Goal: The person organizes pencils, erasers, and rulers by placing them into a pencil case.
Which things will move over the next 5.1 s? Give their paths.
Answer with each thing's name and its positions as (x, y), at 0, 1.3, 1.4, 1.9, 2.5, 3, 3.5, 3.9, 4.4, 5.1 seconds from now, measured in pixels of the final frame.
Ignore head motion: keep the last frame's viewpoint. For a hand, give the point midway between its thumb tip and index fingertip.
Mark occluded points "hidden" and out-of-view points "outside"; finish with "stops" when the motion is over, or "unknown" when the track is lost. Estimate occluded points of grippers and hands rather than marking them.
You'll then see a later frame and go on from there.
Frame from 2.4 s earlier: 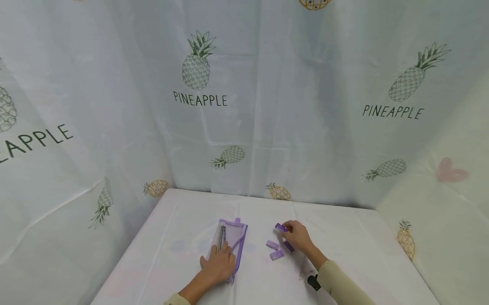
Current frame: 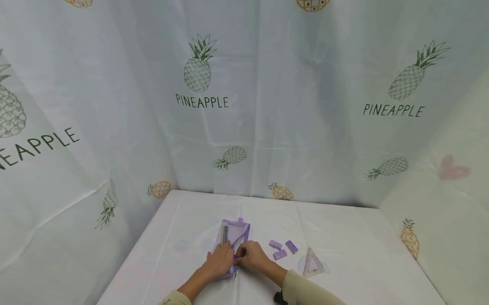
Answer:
dark purple eraser: (291, 247) (291, 247) (291, 247) (291, 247) (291, 247) (291, 247) (291, 246) (292, 244) (292, 242) (270, 235)
right hand: (235, 265) (242, 270) (243, 270) (259, 257) (284, 246) (293, 248) (294, 252) (296, 252) (296, 249) (273, 243)

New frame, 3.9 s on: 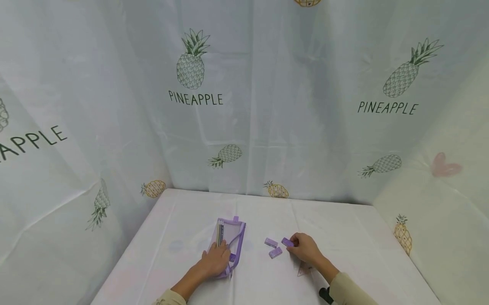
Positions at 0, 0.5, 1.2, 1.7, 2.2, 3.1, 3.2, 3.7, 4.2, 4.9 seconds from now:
dark purple eraser: (287, 242) (287, 240) (266, 234) (241, 242) (234, 247) stops
right hand: (291, 250) (291, 247) (269, 241) (244, 250) (236, 254) (236, 250) (236, 248) (235, 259) (238, 262) (257, 248)

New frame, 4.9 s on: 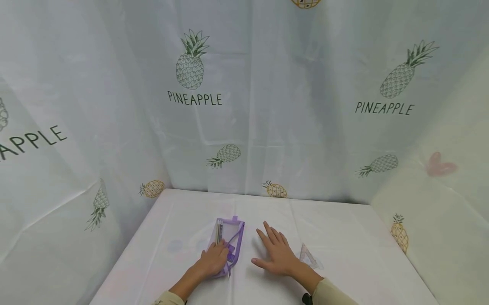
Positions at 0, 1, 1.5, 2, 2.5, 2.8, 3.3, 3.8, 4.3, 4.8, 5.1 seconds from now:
light purple eraser: (274, 251) (274, 251) (274, 251) (275, 251) (273, 253) (273, 253) (268, 246) (252, 240) (239, 239) (233, 238) (231, 240)
right hand: (256, 247) (274, 238) (276, 247) (276, 256) (276, 259) (275, 259) (269, 253) (254, 246) (243, 245) (235, 244) (236, 244)

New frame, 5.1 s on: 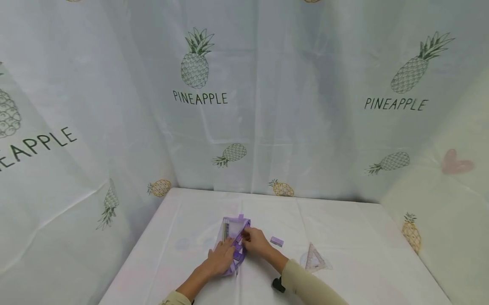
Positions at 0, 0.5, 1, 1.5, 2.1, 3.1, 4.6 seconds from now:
right hand: (242, 243) (247, 242) (250, 252) (270, 244) (277, 240) (279, 239) (279, 248)

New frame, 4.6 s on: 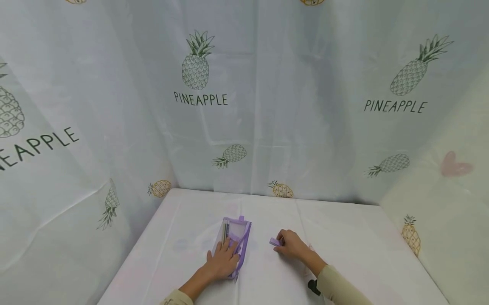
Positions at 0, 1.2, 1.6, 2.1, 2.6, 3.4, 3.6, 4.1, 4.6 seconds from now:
light purple eraser: (275, 241) (266, 240) (258, 238) (251, 235) (244, 231) (240, 230) stops
right hand: (278, 249) (269, 245) (263, 244) (257, 241) (249, 236) (245, 238) (246, 238) (257, 235) (258, 238)

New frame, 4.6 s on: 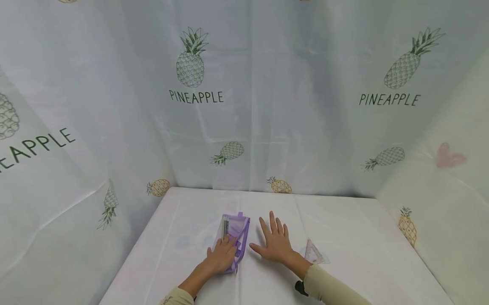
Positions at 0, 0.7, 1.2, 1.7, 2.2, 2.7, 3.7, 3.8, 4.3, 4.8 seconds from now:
clear triangle ruler: (313, 252) (313, 252) (313, 252) (313, 252) (307, 251) (305, 245) (254, 241) (249, 241) (239, 240) (236, 238)
right hand: (257, 234) (275, 236) (298, 240) (313, 252) (312, 255) (310, 251) (260, 244) (255, 244) (243, 245) (240, 244)

